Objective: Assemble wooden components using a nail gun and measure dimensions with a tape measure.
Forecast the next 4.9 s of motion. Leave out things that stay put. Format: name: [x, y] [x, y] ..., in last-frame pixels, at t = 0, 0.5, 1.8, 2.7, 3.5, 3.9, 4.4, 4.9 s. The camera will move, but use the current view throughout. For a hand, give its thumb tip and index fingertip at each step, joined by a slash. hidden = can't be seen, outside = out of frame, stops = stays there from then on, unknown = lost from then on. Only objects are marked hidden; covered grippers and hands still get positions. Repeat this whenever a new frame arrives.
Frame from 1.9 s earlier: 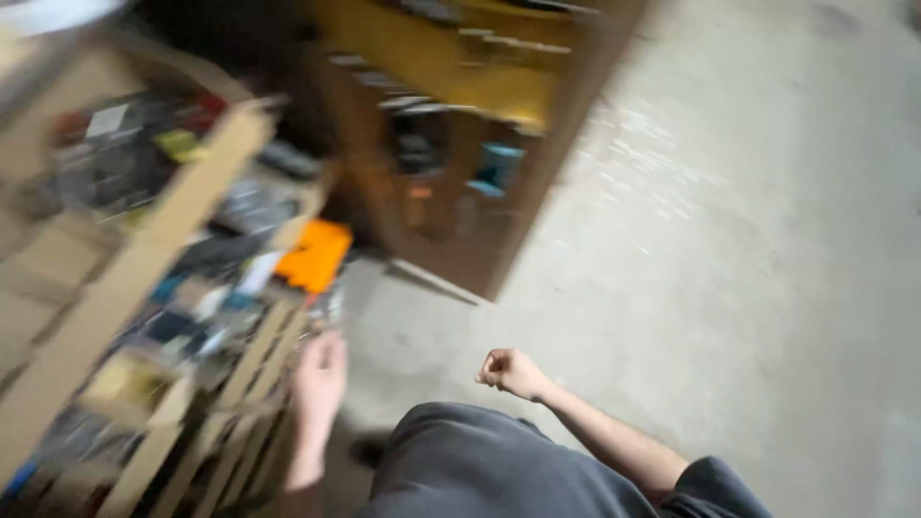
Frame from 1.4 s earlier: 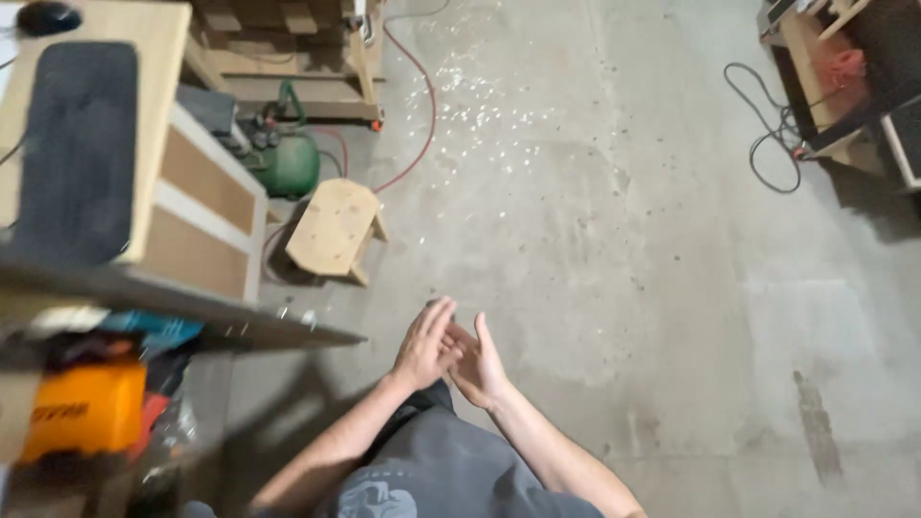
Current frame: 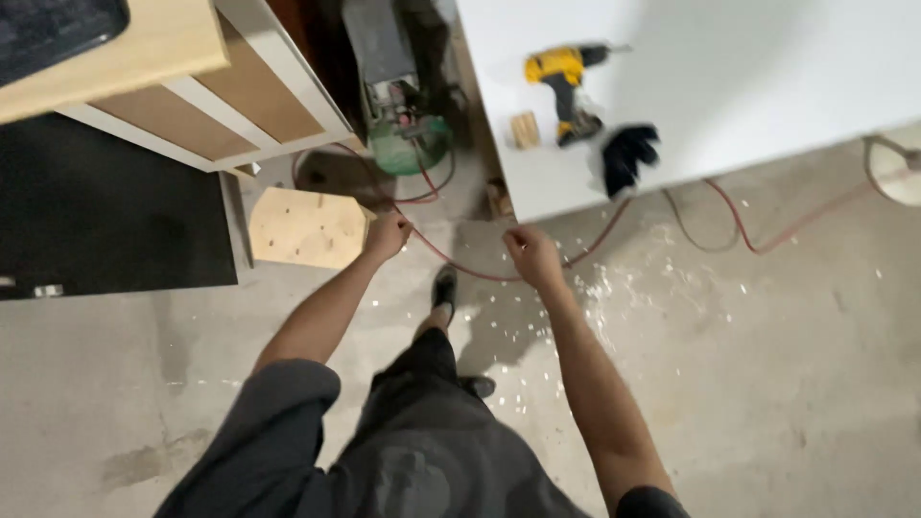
red air hose: [604, 237] [604, 237] [604, 237] [604, 237] [604, 237] outside outside outside
left hand: [413, 226]/[411, 234] [406, 161]/[402, 160] [438, 242]/[430, 249] [799, 276]/[785, 282] outside outside outside outside
right hand: [509, 238]/[511, 233] [491, 169]/[507, 183] [501, 163]/[518, 179] [834, 336]/[821, 341] outside outside outside outside

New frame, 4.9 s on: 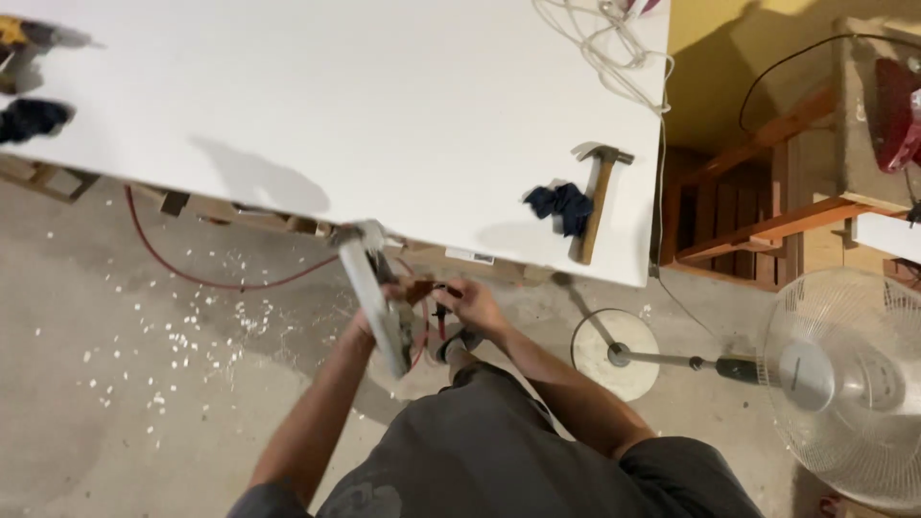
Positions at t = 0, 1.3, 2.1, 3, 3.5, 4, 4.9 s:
silver pneumatic nail gun: [373, 292] [494, 341] [489, 343] [431, 393] [364, 410] [421, 385] [473, 283]
red air hose: [422, 328] [438, 319] [434, 293] [416, 297] [336, 260] [300, 286] [296, 271]
wooden drawer: hidden hidden hidden hidden [462, 297] [452, 315] [452, 315]
left hand: [411, 280]/[417, 275] [505, 337]/[502, 340] [496, 337]/[503, 339] [441, 403]/[437, 406] [388, 436]/[379, 425] [424, 418]/[413, 416] [405, 435]/[388, 412]
right hand: [433, 292]/[438, 291] [616, 263]/[635, 255] [605, 206]/[633, 188] [495, 271]/[494, 265] [480, 368]/[478, 370] [404, 413]/[409, 406] [478, 307]/[477, 296]

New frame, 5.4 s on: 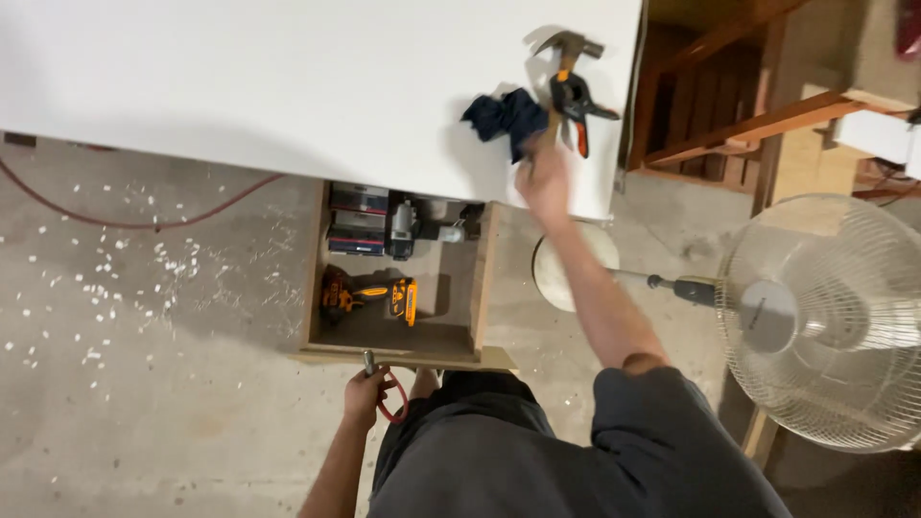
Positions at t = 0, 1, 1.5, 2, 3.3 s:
red air hose: [216, 210] [167, 227] [48, 272] outside outside
left hand: [386, 368]/[386, 370] [317, 350]/[309, 341] [40, 436]/[41, 420] outside outside
right hand: [513, 184]/[527, 163] [572, 118]/[612, 92] [260, 143]/[260, 124] outside outside

